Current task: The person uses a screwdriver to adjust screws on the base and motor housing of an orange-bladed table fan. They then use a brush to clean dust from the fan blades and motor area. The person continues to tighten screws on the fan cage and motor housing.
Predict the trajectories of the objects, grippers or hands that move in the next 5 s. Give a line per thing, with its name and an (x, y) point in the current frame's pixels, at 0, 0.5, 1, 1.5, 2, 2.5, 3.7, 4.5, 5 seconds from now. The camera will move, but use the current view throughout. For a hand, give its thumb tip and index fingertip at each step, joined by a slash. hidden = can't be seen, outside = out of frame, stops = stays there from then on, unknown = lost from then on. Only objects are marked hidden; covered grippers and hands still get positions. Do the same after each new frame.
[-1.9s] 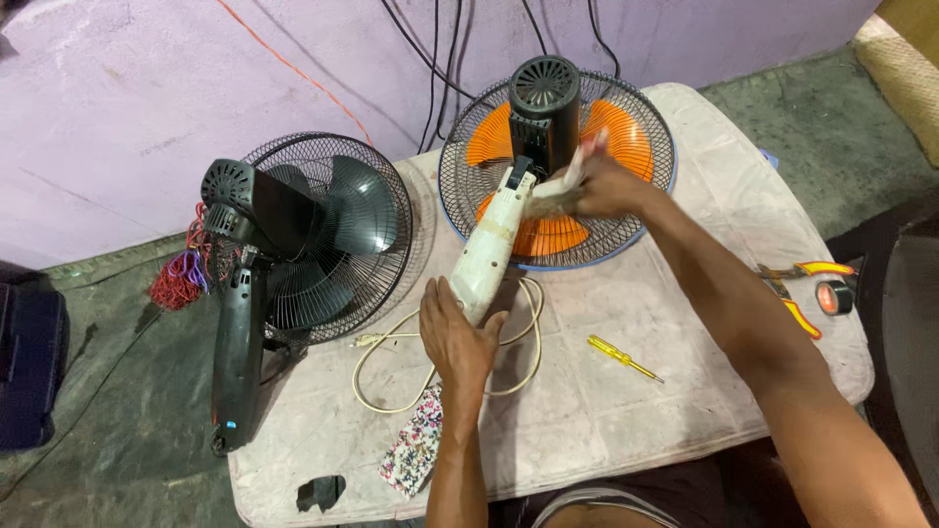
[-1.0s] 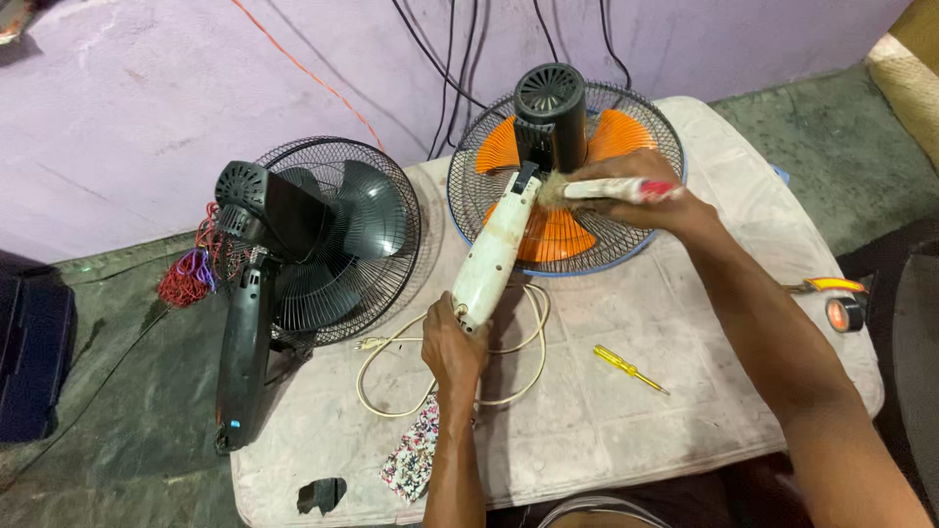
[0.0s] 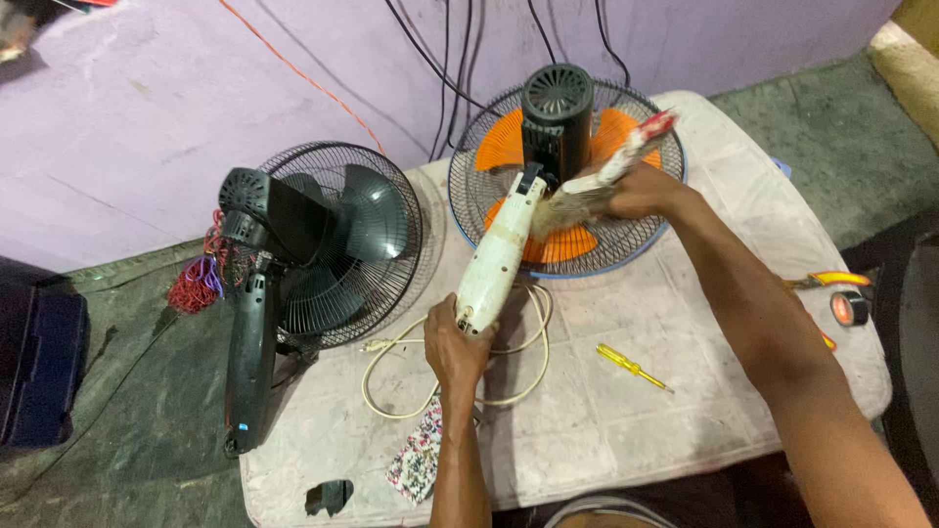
paintbrush with white and red handle: (594, 182) (590, 198) (599, 214) (583, 192) (574, 192) (582, 178) (603, 148) (600, 156) (610, 147)
right hand: (590, 215)/(570, 192) (576, 224)/(560, 202) (573, 226)/(560, 204) (576, 210)/(560, 188) (562, 208)/(552, 185) (569, 202)/(561, 176) (599, 185)/(589, 153) (596, 183)/(585, 155) (590, 174)/(584, 144)

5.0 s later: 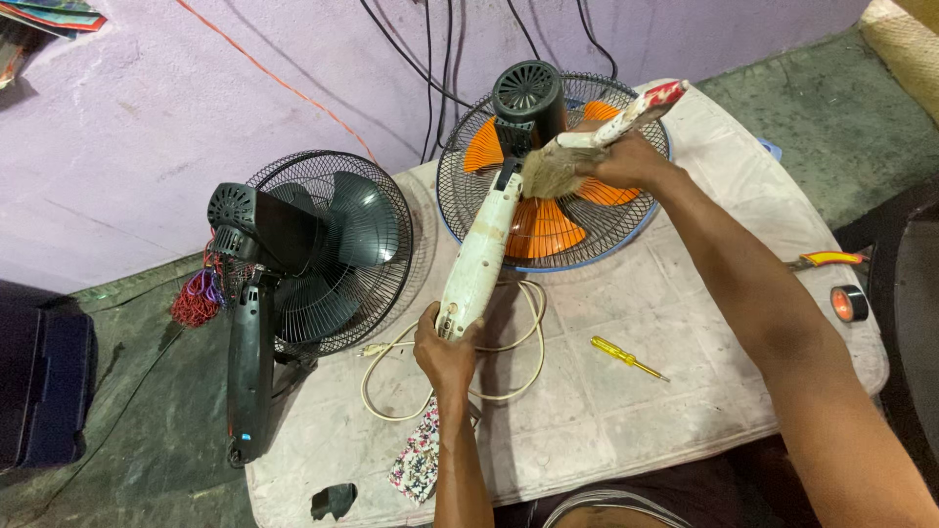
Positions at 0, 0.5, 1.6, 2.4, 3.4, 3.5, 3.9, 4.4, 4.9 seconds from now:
paintbrush with white and red handle: (593, 144) (614, 145) (554, 165) (577, 136) (568, 143) (561, 152) (549, 173) (504, 239) (529, 255)
left hand: (479, 324)/(437, 305) (482, 324)/(440, 305) (428, 299)/(384, 291) (430, 305)/(391, 297) (435, 307)/(394, 299) (435, 308)/(392, 300) stops
right hand: (575, 172)/(568, 142) (600, 170)/(588, 141) (555, 190)/(548, 164) (575, 172)/(565, 135) (570, 171)/(562, 145) (562, 182)/(555, 154) (540, 200)/(536, 165) (509, 261)/(505, 217) (526, 262)/(507, 237)

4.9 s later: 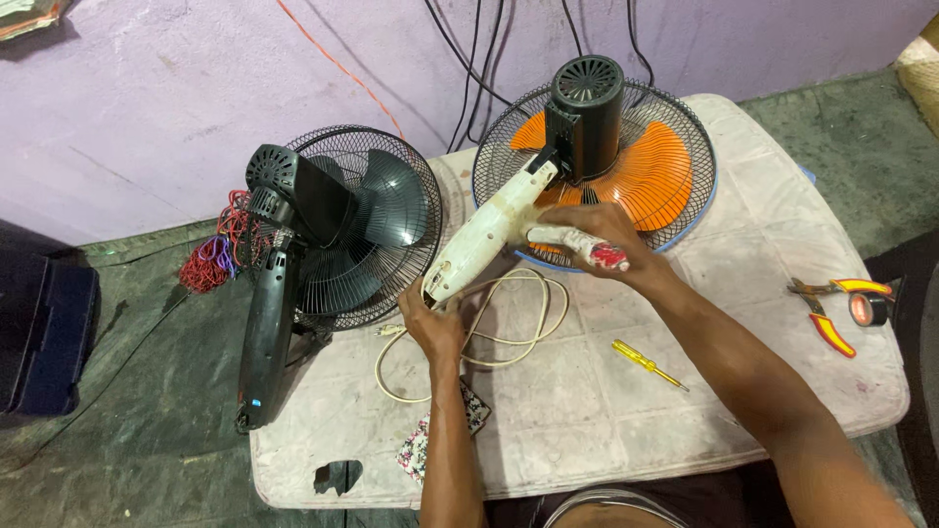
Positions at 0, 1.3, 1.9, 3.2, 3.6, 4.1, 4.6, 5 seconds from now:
paintbrush with white and red handle: (565, 239) (562, 257) (596, 243) (576, 259) (582, 255) (703, 316) stops
right hand: (560, 246)/(544, 219) (564, 243)/(545, 235) (592, 236)/(575, 221) (577, 244)/(552, 236) (582, 239)/(560, 230) (691, 310)/(686, 285) (737, 332)/(697, 286) (687, 338)/(679, 305)

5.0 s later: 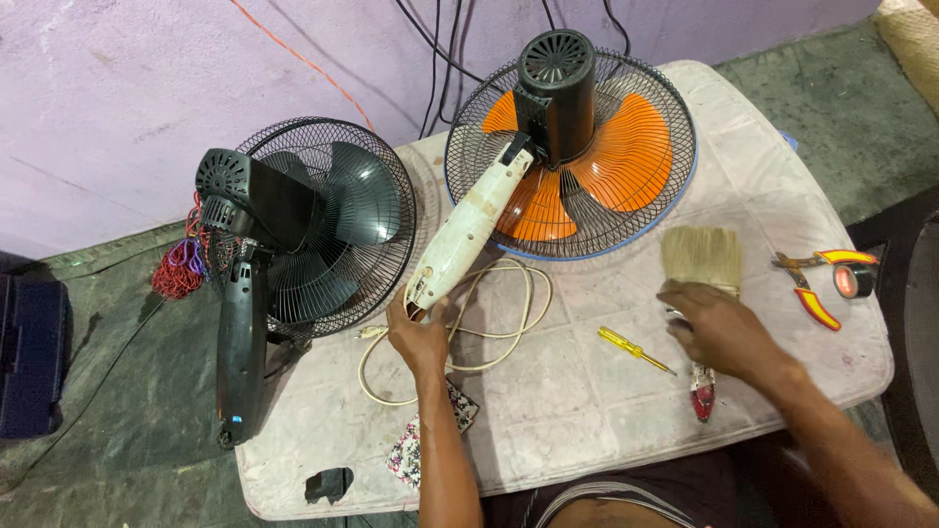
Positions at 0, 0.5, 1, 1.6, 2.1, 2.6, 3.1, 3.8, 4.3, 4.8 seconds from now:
yellow screwdriver: (634, 349) (623, 319) (616, 142) (591, 154) (595, 154) (591, 158) (594, 151) (590, 149) (588, 157) (591, 157)
left hand: (445, 301)/(410, 284) (444, 309)/(395, 298) (572, 342)/(546, 316) (571, 342)/(548, 322) (571, 342)/(549, 320) (570, 336)/(547, 313) (607, 259)/(563, 215) (598, 261)/(562, 216) stops
right hand: (672, 330)/(663, 297) (619, 330)/(612, 306) (601, 151)/(600, 141) (584, 167)/(583, 157) (584, 169)/(585, 162) (585, 170)/(582, 156) (582, 162)/(579, 153) (580, 162)/(580, 156) stops

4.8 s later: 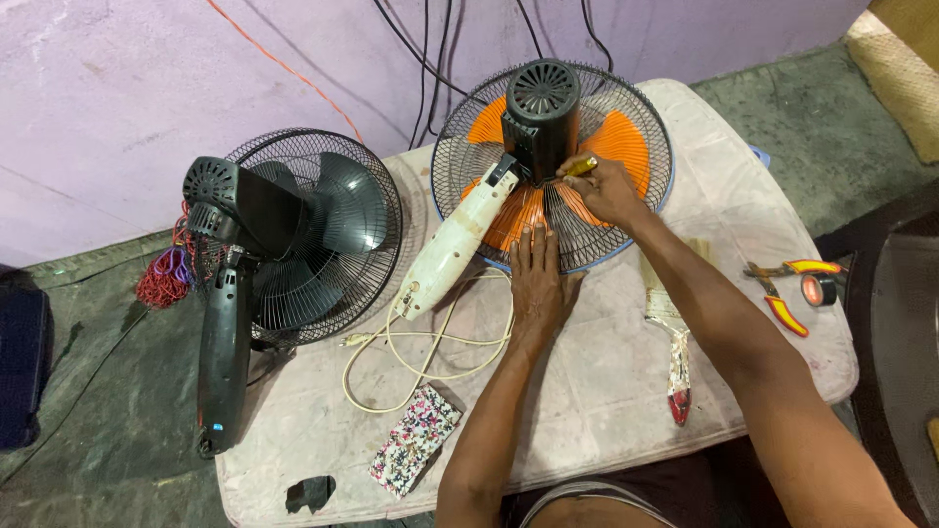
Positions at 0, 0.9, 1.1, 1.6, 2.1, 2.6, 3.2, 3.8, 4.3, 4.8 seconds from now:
left hand: (581, 273)/(550, 232) (583, 273)/(551, 231) (582, 271)/(549, 232) (582, 273)/(551, 231) (582, 273)/(551, 233) (580, 273)/(548, 232) (560, 226)/(545, 198) stops
right hand: (567, 180)/(563, 173) (565, 182)/(565, 175) (566, 188)/(567, 184) (568, 179)/(567, 177) (565, 184)/(564, 181) (568, 180)/(565, 182) (566, 176)/(565, 177) (561, 187)/(560, 181) (557, 183)/(558, 178) (573, 190)/(582, 179)

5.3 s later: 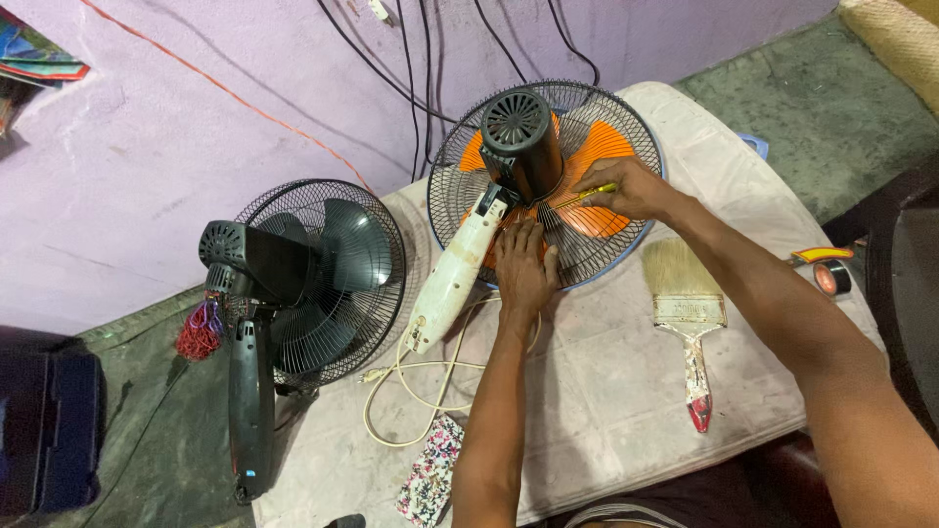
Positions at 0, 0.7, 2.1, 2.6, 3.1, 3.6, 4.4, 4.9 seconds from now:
yellow screwdriver: (591, 192) (575, 204) (566, 201) stops

